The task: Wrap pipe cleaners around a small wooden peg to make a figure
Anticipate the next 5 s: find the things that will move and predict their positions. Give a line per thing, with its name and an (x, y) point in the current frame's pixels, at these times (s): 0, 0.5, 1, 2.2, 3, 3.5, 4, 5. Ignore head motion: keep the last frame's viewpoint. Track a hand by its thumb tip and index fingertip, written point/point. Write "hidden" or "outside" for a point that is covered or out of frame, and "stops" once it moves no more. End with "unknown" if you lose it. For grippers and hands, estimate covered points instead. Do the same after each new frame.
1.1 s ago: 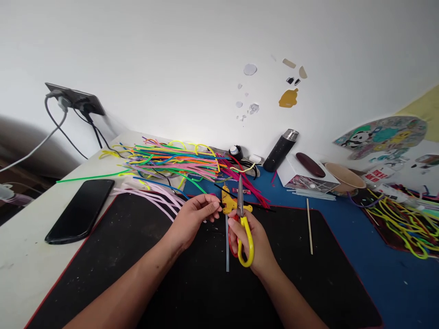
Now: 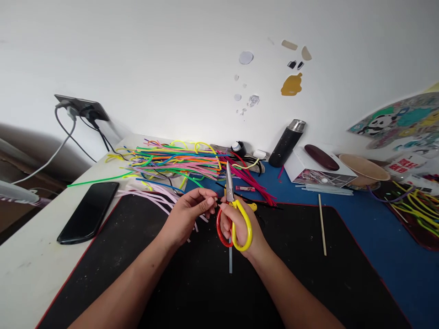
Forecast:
scissors with yellow and red handles: (232, 207) (237, 211) (240, 212) (241, 211) (242, 210) (267, 213) (307, 216) (298, 216)
long black pipe cleaner: (252, 201) (252, 201) (252, 201) (252, 201) (252, 201) (252, 201) (252, 201) (243, 196)
short black pipe cleaner piece: (219, 201) (222, 208) (223, 208) (223, 210) (222, 208) (219, 203) stops
left hand: (217, 199)/(216, 199) (224, 208)/(221, 205) (224, 209)/(222, 206) (222, 209)/(224, 211) (221, 208)/(221, 209) (220, 204)/(215, 204) (222, 205)/(218, 206) (219, 202)/(217, 204)
right hand: (221, 202)/(222, 203) (222, 208)/(222, 211) (224, 208)/(224, 211) (224, 211)/(225, 212) (226, 207)/(226, 210) (247, 208)/(250, 208) (297, 212)/(302, 213) (238, 194)/(238, 193)

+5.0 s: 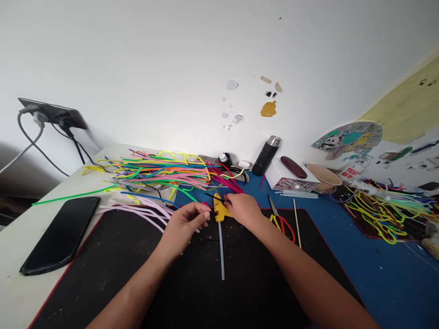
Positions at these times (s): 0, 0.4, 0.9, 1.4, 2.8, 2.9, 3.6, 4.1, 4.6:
long black pipe cleaner: (232, 205) (231, 218) (214, 259) (211, 215) (211, 233) (212, 235) (178, 212) (172, 209) (176, 208)
left hand: (213, 211)/(209, 213) (210, 209)/(207, 211) (215, 216)/(212, 215) (212, 214)/(211, 215) (213, 231)/(214, 237) (214, 229)/(216, 234) (209, 208)/(210, 202) (205, 205)/(204, 203) (208, 206)/(207, 205)
right hand: (226, 203)/(226, 202) (227, 206)/(229, 213) (204, 227)/(207, 232) (219, 207)/(217, 213) (238, 200)/(236, 205) (236, 201)/(235, 205) (221, 200)/(220, 207) (215, 208)/(213, 211) (217, 207)/(214, 210)

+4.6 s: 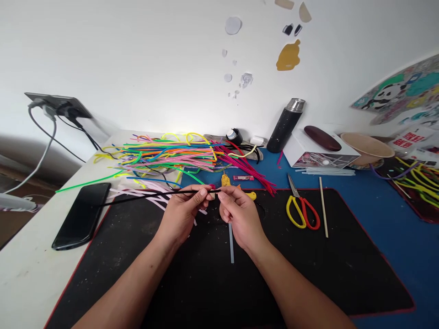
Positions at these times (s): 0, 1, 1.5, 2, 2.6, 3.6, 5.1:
long black pipe cleaner: (161, 194) (152, 195) (153, 194) (161, 192) (162, 192) (160, 172) (154, 189)
short black pipe cleaner piece: hidden hidden hidden (215, 194) (216, 195) (216, 204) (218, 202)
left hand: (209, 190)/(210, 188) (206, 189)/(207, 189) (204, 189)/(207, 189) (207, 190)/(210, 190) (211, 192)/(214, 193) (216, 195)/(212, 203) (219, 198)/(217, 203)
right hand: (219, 191)/(218, 193) (223, 215)/(222, 214) (223, 212)/(220, 215) (217, 196)/(217, 200) (218, 194)/(218, 194) (216, 209)/(219, 212) (223, 207)/(221, 215)

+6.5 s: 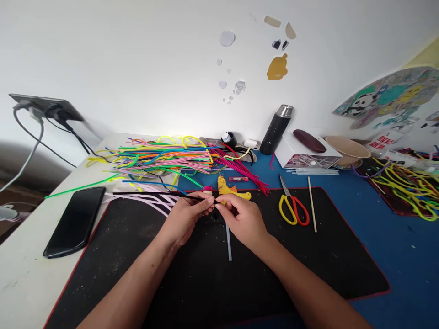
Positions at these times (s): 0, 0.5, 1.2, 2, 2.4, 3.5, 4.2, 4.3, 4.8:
long black pipe cleaner: (167, 193) (168, 191) (168, 185) (164, 184) (167, 187) (157, 213) (197, 257) (199, 266) (199, 261)
left hand: (216, 199)/(213, 202) (215, 198)/(212, 201) (219, 202)/(213, 204) (218, 203)/(212, 205) (220, 203)/(213, 199) (214, 198)/(211, 187) (223, 214)/(220, 217) (221, 211)/(221, 217) (216, 200)/(219, 211)
right hand: (219, 204)/(216, 201) (217, 204)/(213, 201) (220, 203)/(214, 202) (219, 205)/(214, 206) (219, 204)/(216, 204) (220, 195)/(221, 199) (217, 200)/(217, 204) (218, 198)/(217, 203) (215, 197)/(213, 200)

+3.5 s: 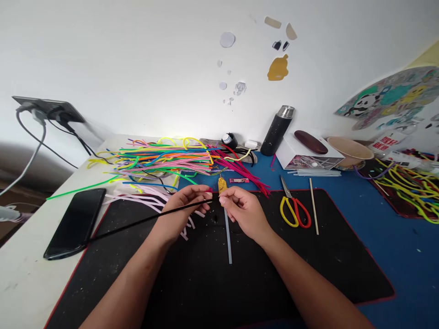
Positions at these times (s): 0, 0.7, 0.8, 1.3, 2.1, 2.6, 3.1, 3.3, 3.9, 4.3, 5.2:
long black pipe cleaner: (156, 216) (196, 260) (199, 270) (198, 265) (164, 267) (178, 260) (182, 260) (185, 259) (189, 260) (216, 259) (225, 255)
left hand: (213, 200)/(211, 189) (223, 217)/(220, 220) (221, 214)/(221, 219) (216, 203)/(219, 214) (215, 201)/(215, 214) (215, 203)/(217, 214) (216, 205)/(218, 216) (215, 202)/(219, 214) (217, 210)/(220, 215) (217, 202)/(212, 206) (210, 196)/(205, 201)
right hand: (219, 197)/(221, 201) (217, 202)/(217, 206) (217, 200)/(217, 205) (214, 199)/(213, 202) (214, 199)/(213, 201) (216, 199)/(214, 201) (217, 199)/(216, 203) (217, 198)/(216, 201) (222, 200)/(221, 203) (221, 199)/(219, 204) (207, 212)/(214, 218)

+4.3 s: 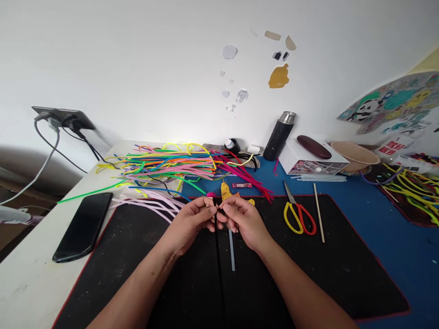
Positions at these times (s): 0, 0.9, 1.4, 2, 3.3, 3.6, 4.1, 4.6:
long black pipe cleaner: (219, 265) (228, 262) (223, 262) (229, 263) (238, 245) (239, 243) (238, 246) (236, 247)
short black pipe cleaner piece: (218, 207) (211, 204) (210, 203) (208, 204) (206, 201) hidden hidden hidden
left hand: (220, 208)/(215, 212) (213, 201)/(208, 206) (214, 202)/(208, 205) (210, 199)/(206, 207) (206, 199)/(203, 209) (213, 219)/(222, 221) (217, 221)/(222, 227) (218, 218)/(221, 222)
right hand: (224, 204)/(222, 209) (211, 218)/(217, 223) (211, 223)/(217, 227) (214, 221)/(218, 226) (226, 206)/(229, 213) (230, 202)/(235, 209) (227, 204)/(230, 212) (226, 206)/(229, 212)

